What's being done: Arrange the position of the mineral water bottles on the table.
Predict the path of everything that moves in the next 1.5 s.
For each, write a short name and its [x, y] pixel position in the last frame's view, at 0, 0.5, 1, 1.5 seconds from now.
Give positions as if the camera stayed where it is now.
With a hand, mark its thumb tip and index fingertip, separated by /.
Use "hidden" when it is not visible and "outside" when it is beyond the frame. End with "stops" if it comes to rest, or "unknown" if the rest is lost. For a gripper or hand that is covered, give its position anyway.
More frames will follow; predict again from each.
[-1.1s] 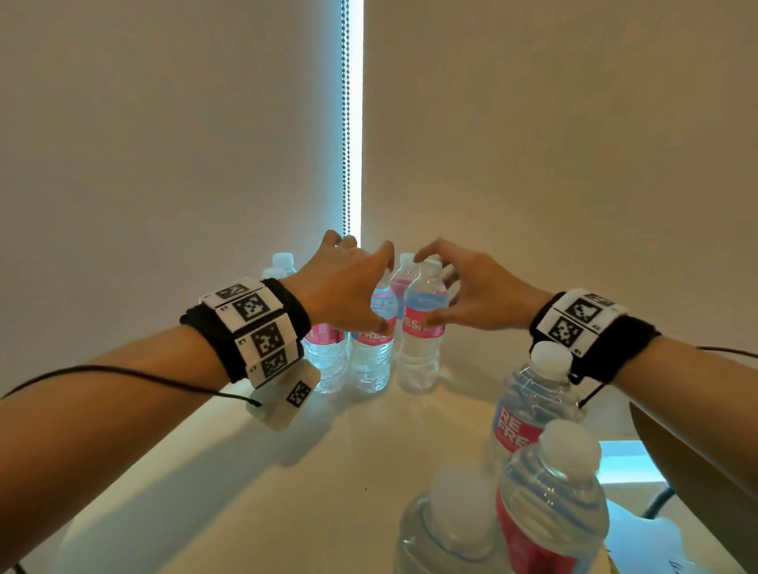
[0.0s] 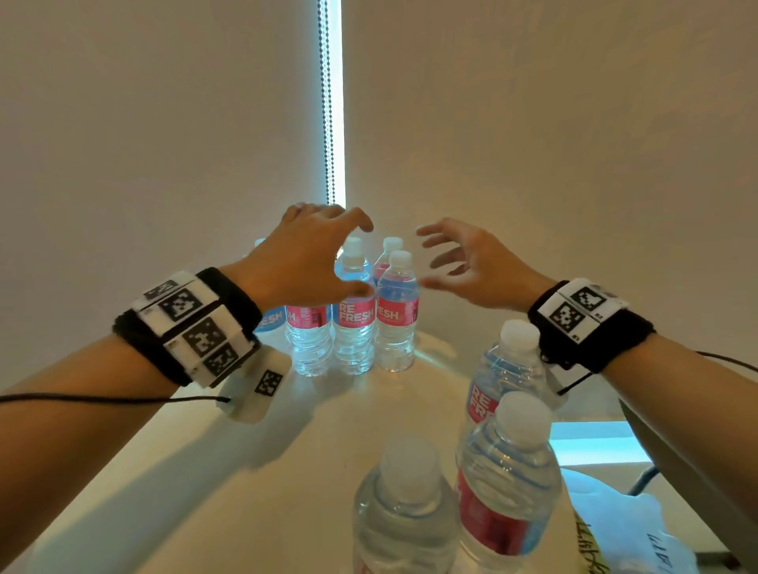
clear water bottle with red and blue label: [406, 527] [406, 527] [400, 542] [260, 361]
clear water bottle with red and blue label: [500, 388] [500, 388] [511, 384] [442, 317]
left hand: [378, 294]/[369, 234] outside/[419, 410] outside/[440, 465] [293, 395]/[254, 263]
right hand: [420, 283]/[418, 236] [550, 375]/[529, 294] [515, 425]/[512, 326] [445, 315]/[444, 229]

